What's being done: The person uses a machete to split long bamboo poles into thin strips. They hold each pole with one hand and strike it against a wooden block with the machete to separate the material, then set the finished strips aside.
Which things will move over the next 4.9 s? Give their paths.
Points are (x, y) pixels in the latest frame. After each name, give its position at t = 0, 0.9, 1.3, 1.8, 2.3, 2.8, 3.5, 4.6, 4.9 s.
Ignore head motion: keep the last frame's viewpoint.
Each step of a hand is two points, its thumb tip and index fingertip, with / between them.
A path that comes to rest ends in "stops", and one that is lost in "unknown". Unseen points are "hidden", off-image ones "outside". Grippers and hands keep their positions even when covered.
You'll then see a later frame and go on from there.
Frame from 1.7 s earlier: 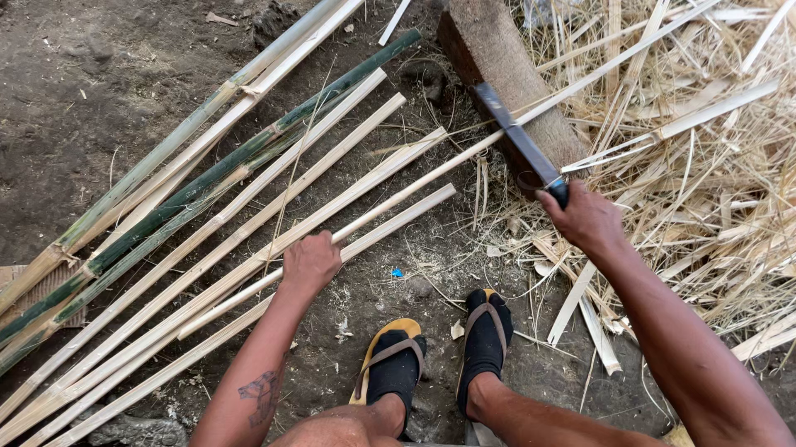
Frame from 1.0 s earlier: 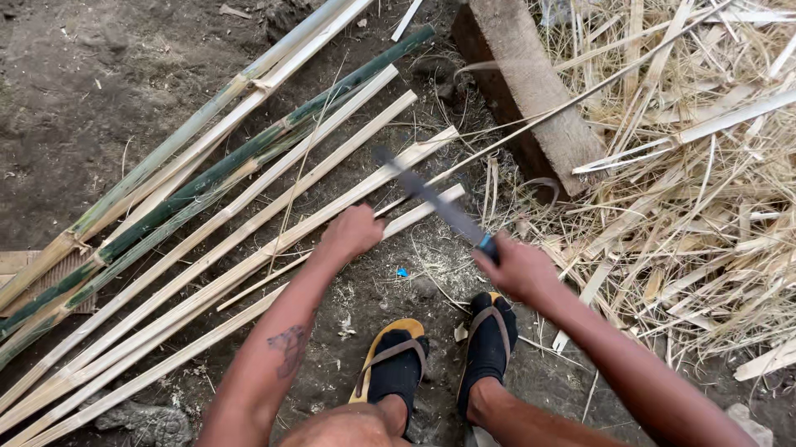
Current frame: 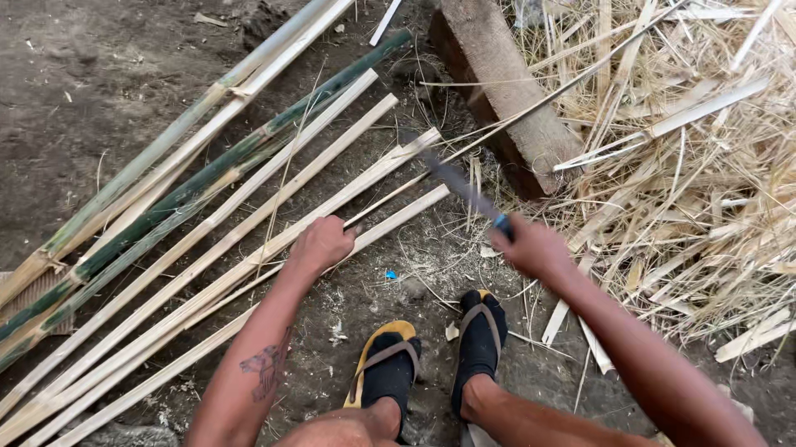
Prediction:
machete with dark handle: (465, 189) (514, 164) (510, 157) (545, 144) (485, 182) (517, 150) (454, 211) (603, 124) (517, 174)
long pale bamboo strip: (425, 174) (446, 184) (407, 198) (387, 210) (408, 203) (381, 205) (395, 205) (359, 218) (390, 221)
left hand: (359, 231)/(339, 245) (439, 203)/(431, 209) (351, 243)/(341, 262) (329, 252)/(318, 263) (400, 217)/(392, 224) (322, 246)/(314, 250) (375, 228)/(363, 233) (277, 279)/(261, 294) (374, 240)/(362, 237)
right hand: (496, 237)/(517, 237) (523, 222)/(540, 236) (519, 220)/(543, 225) (563, 197)/(588, 206) (503, 233)/(532, 239) (527, 206)/(551, 211) (482, 256)/(504, 257) (606, 177)/(620, 187) (530, 234)/(548, 242)

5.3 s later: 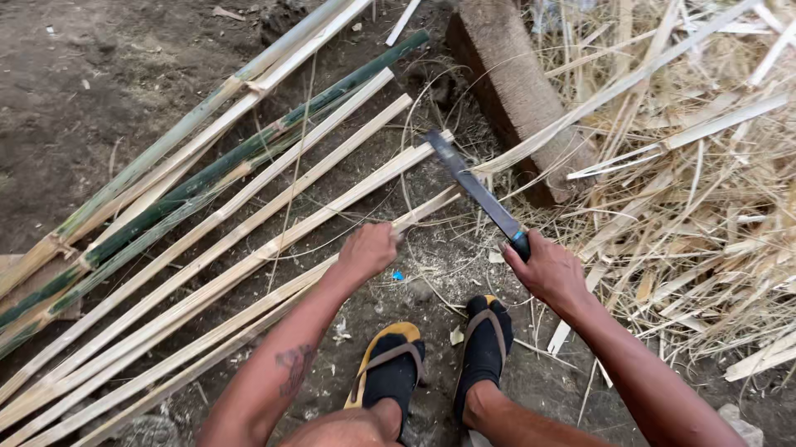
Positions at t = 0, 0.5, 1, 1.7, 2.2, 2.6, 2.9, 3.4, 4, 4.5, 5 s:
machete with dark handle: (483, 199) (474, 183) (565, 141) (469, 199) (469, 195) (554, 156) (473, 198) (563, 164) (561, 174) (526, 187) (455, 225)
long pale bamboo strip: (400, 225) (364, 216) (359, 219) (368, 213) (366, 210) (401, 194) (409, 193) (407, 192) (407, 192) (416, 213) (408, 216)
thin curved bamboo shaving: hidden hidden hidden hidden hidden (481, 206) (463, 197) (417, 175) (221, 30) stops
left hand: (389, 234)/(384, 244) (343, 234)/(329, 240) (308, 259)/(292, 268) (330, 240)/(327, 249) (311, 247)/(301, 258) (385, 219)/(374, 206) (371, 216)/(369, 215) (367, 153)/(374, 163) (481, 118)/(458, 116) (425, 216)/(412, 218) (390, 228)/(381, 237)
right hand: (495, 249)/(518, 258) (499, 230)/(523, 234) (568, 194)/(593, 203) (501, 247)/(520, 247) (508, 238)/(524, 235) (551, 211)/(572, 226) (506, 237)/(528, 234) (556, 213)/(571, 233) (547, 229)/(569, 235) (533, 251)/(553, 257) (501, 264)/(523, 257)

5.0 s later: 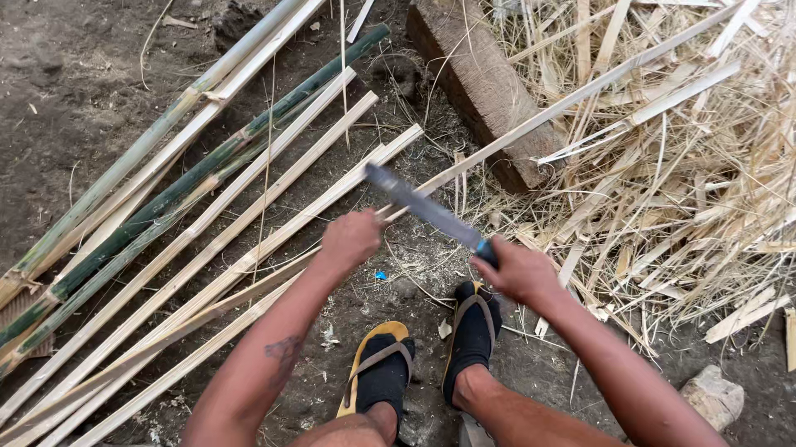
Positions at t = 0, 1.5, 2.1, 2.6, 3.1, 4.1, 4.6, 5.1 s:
machete with dark handle: (438, 217) (538, 160) (600, 123) (454, 200) (473, 191) (425, 224) (445, 211) (533, 171)
long pale bamboo strip: (388, 211) (372, 221) (368, 211) (384, 213) (375, 209) (384, 201) (363, 206) (388, 211)
left hand: (373, 224)/(365, 234) (332, 241)/(325, 245) (292, 260)/(273, 267) (381, 219)/(373, 226) (344, 229)/(333, 236) (372, 217)/(361, 226) (324, 238)/(307, 247) (403, 214)/(403, 197)
right hand: (484, 253)/(506, 246) (538, 211)/(558, 218) (597, 172)/(616, 192) (471, 254)/(495, 253) (506, 236)/(524, 238) (475, 254)/(496, 252) (491, 249)/(510, 237) (534, 230)/(552, 240)

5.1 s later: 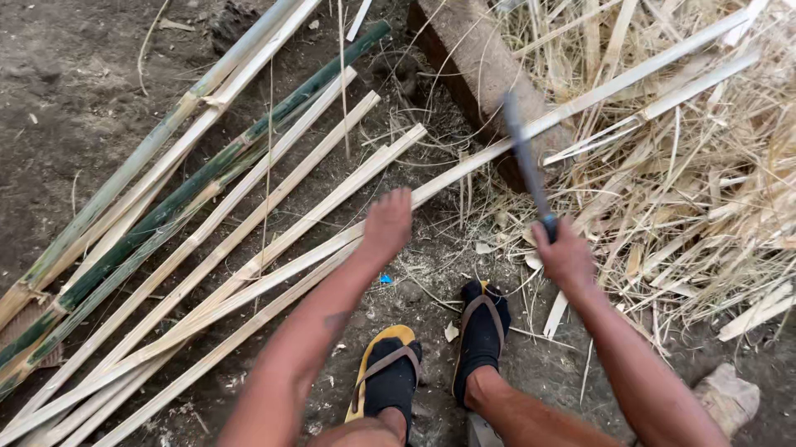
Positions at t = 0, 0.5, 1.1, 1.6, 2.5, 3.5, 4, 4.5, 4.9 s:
machete with dark handle: (530, 171) (457, 224) (446, 231) (498, 192) (534, 175) (424, 262) (526, 178) (433, 255) (437, 240)
long pale bamboo strip: (386, 216) (325, 251) (332, 256) (314, 273) (291, 288) (329, 273) (300, 277) (328, 269) (308, 274)
left hand: (401, 217)/(400, 200) (348, 245)/(336, 250) (383, 225)/(380, 230) (356, 250)/(349, 257) (331, 267)/(322, 277) (372, 247)/(373, 250) (335, 265)/(327, 272) (379, 240)/(372, 247) (373, 236)/(367, 241)
right hand: (532, 231)/(551, 240) (493, 260)/(515, 260) (485, 272)/(505, 264) (517, 250)/(537, 253) (552, 229)/(571, 231) (470, 290)/(496, 282) (544, 245)/(563, 242) (479, 291)/(503, 281) (475, 277)/(498, 270)

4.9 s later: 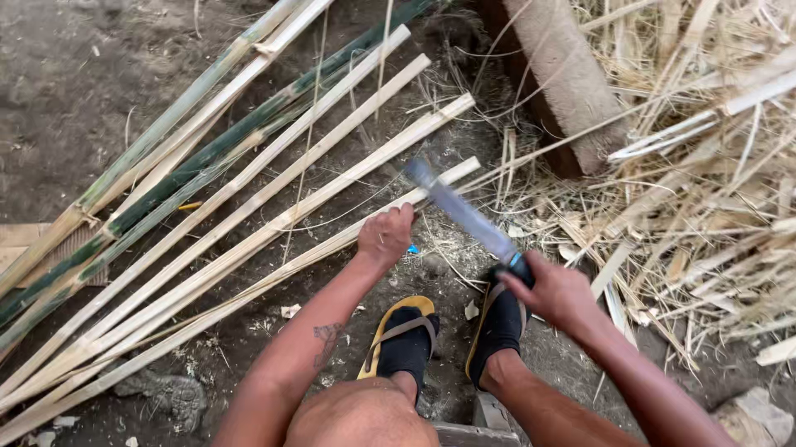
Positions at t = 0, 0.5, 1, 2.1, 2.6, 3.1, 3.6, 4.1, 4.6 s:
machete with dark handle: (475, 223) (529, 189) (578, 170) (454, 246) (547, 193) (736, 154) (584, 199) (578, 191) (578, 191)
long pale bamboo strip: (342, 242) (341, 253) (323, 258) (341, 248) (348, 244) (332, 238) (260, 254) stops
long pale bamboo strip: (211, 205) (211, 205) (211, 205) (211, 205) (211, 205) (211, 205) (211, 205) (132, 256) (184, 228)
small yellow pencil-like stick: (189, 206) (189, 206) (189, 206) (189, 206) (189, 206) (189, 206) (189, 206) (186, 186) hidden
left hand: (410, 213)/(403, 217) (379, 238)/(378, 244) (347, 245)/(337, 261) (382, 237)/(378, 240) (375, 237)/(364, 245) (352, 226)/(343, 225) (223, 197)/(217, 190) (196, 188)/(189, 193) (218, 191)/(220, 198)
right hand: (511, 266)/(536, 263) (540, 262)/(564, 263) (580, 238)/(596, 242) (498, 288)/(523, 283) (560, 261)/(582, 259) (696, 215)/(714, 230) (554, 261)/(578, 259) (316, 236)/(318, 218) (313, 231)/(315, 221)

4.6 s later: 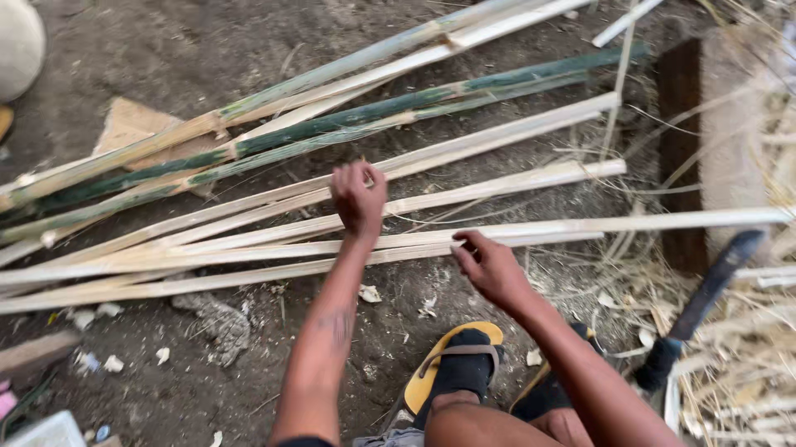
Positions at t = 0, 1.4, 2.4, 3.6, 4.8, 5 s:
long pale bamboo strip: (386, 241) (386, 241) (386, 241) (482, 240) outside outside
small yellow pencil-like stick: hidden (621, 287) (649, 397) hidden hidden hidden
left hand: (367, 165)/(366, 172) (604, 263)/(597, 263) (690, 386)/(683, 377) (457, 273)/(454, 269) outside outside
right hand: (451, 246)/(451, 235) (610, 295)/(612, 271) (663, 396)/(672, 388) (733, 279)/(716, 278) outside unknown

